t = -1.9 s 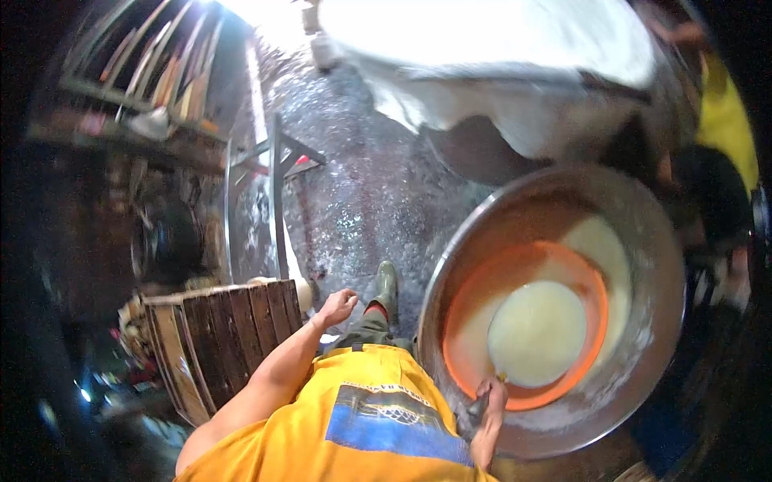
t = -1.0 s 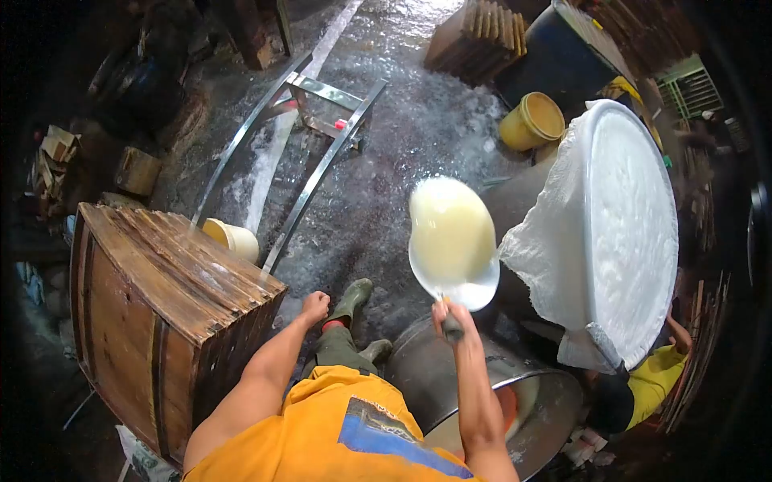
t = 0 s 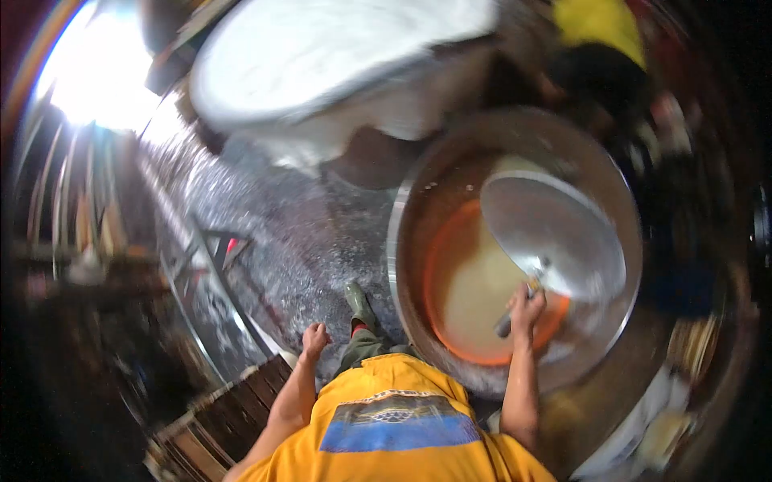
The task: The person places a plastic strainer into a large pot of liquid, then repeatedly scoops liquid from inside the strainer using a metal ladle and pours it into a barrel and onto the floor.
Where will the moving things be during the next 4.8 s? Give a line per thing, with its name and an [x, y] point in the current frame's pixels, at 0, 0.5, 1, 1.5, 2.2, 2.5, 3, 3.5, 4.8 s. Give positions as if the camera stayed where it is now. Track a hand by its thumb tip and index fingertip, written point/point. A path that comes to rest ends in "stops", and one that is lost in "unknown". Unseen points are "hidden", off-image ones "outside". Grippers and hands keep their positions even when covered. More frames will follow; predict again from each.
metal ladle: [552, 239] [536, 288] [510, 271] [464, 269] [258, 233] [271, 208] [532, 222] [552, 283] [373, 228]
left hand: [323, 325]/[327, 329] [344, 323]/[341, 323] [346, 329]/[344, 330] [319, 345]/[323, 346] [286, 357]/[291, 357] [299, 357]/[305, 358] [303, 325]/[308, 328] [339, 334]/[336, 336] [308, 345]/[315, 347]
right hand: [523, 284]/[523, 290] [506, 316]/[503, 321] [486, 322]/[489, 329] [465, 347]/[467, 356] [264, 248]/[266, 248] [305, 244]/[312, 231] [493, 278]/[497, 281] [529, 313]/[537, 318] [410, 307]/[415, 320]

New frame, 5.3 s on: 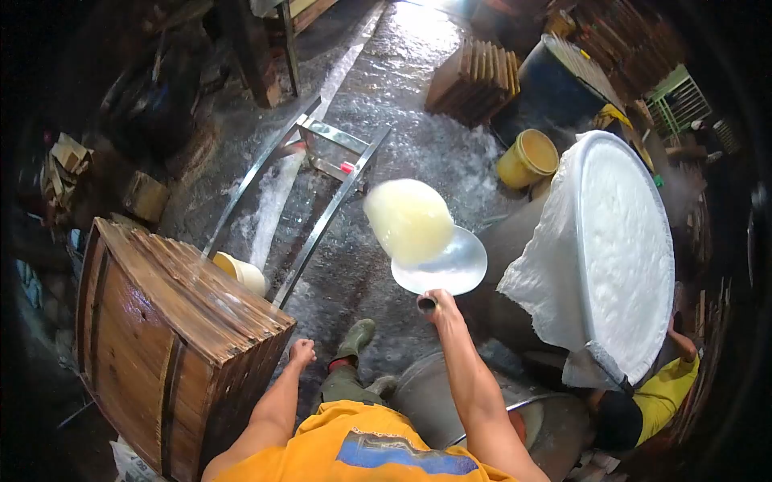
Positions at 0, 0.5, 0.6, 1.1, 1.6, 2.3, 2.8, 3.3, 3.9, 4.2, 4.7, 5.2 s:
metal ladle: [440, 260] [536, 370] [555, 421] outside [472, 452] outside outside outside [476, 477] [473, 455] [504, 464] [466, 412]
left hand: [312, 342]/[312, 344] [325, 354]/[324, 359] [337, 352]/[334, 357] [428, 423]/[422, 415] [428, 420]/[422, 412] [394, 385]/[386, 380] [377, 350]/[369, 349] [394, 368]/[388, 370] [398, 416]/[392, 409] [396, 434]/[386, 428] [343, 425]/[336, 421] [303, 405]/[304, 407]
right hand: [429, 291]/[428, 290] [506, 426]/[514, 423] [517, 458]/[520, 457] outside [441, 461]/[440, 465] outside outside outside [449, 480]/[447, 481] [439, 468]/[439, 472] outside [448, 474]/[450, 473]

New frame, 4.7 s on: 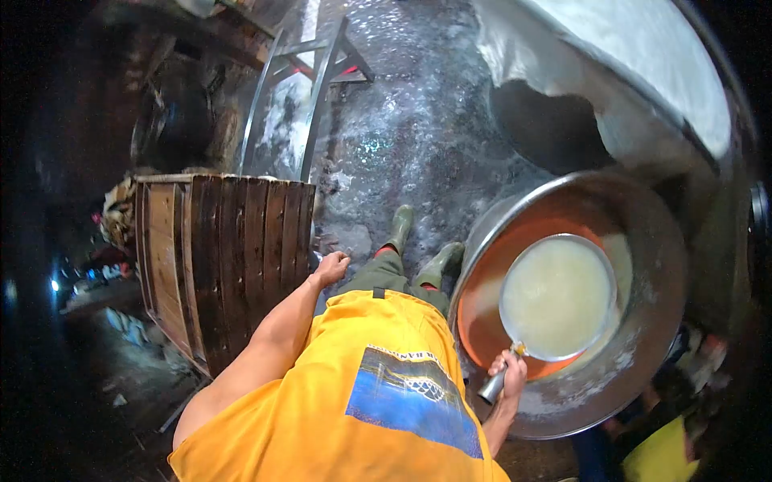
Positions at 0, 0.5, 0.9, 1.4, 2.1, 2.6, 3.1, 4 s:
metal ladle: [557, 299] [437, 183] [358, 164] [337, 164] [352, 120] [606, 187] [578, 342] [549, 293]
left hand: [348, 260]/[347, 261] [323, 257]/[326, 261] [311, 282]/[317, 286] [312, 279]/[319, 283] [311, 261]/[318, 264] [325, 228]/[329, 232] [396, 223]/[394, 224] [378, 222]/[373, 219]
right hand: [508, 352]/[507, 359] [428, 278]/[433, 280] [380, 204]/[382, 206] [346, 190]/[353, 195] [367, 149]/[377, 145] [533, 254]/[542, 251] [539, 352]/[537, 360] [501, 332]/[501, 342]

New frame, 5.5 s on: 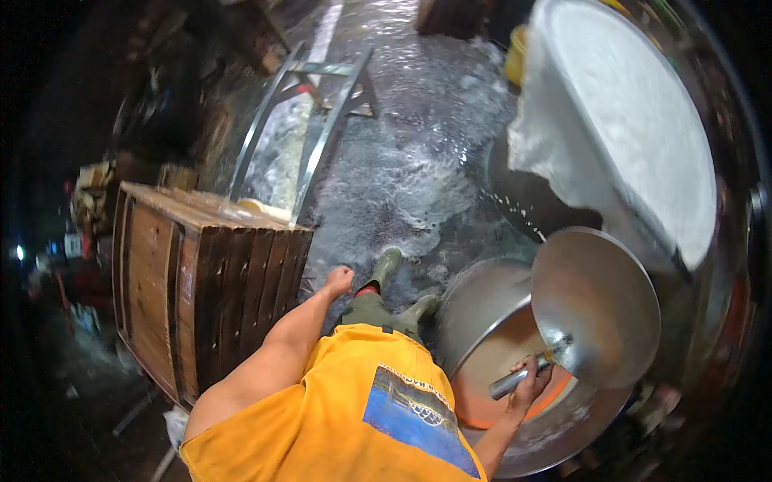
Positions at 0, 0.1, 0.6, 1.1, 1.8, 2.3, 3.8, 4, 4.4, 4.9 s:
metal ladle: [595, 308] [593, 359] [537, 405] [520, 359] [545, 337] [421, 218] [533, 398] [530, 395] [524, 357] [560, 383]
orange plastic strainer: [507, 371] [507, 371] [507, 371] [507, 371] [507, 371] [507, 371] [507, 371] [534, 360] [544, 367] [547, 378]
left hand: [352, 272]/[352, 277] [370, 271]/[369, 275] [428, 308]/[422, 303] [427, 309]/[421, 302] [345, 288]/[345, 291] [319, 275]/[322, 279] [496, 314]/[486, 304] [501, 315]/[492, 310] [504, 322]/[500, 319] [510, 343]/[506, 337]
right hand: [533, 357]/[540, 355] [536, 380]/[541, 378] [505, 412]/[500, 419] [482, 375]/[481, 382] [497, 397]/[496, 400] [417, 262]/[420, 264] [511, 406]/[506, 410] [502, 398]/[501, 400] [493, 375]/[489, 381] [519, 401]/[516, 406]

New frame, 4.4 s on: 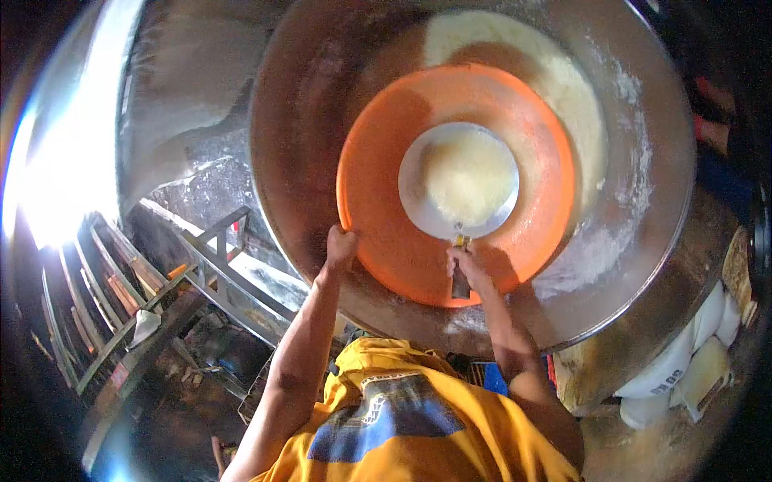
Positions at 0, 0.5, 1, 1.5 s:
metal ladle: [458, 182] [459, 206] [223, 197] hidden
orange plastic strainer: [456, 186] [437, 223] [430, 242] [401, 255]
left hand: [357, 232]/[359, 229] [361, 258]/[363, 250] [365, 276]/[372, 276] [335, 300]/[343, 299]
right hand: [450, 250]/[455, 258] [444, 293]/[446, 303] [281, 255]/[279, 254] [235, 382]/[248, 392]

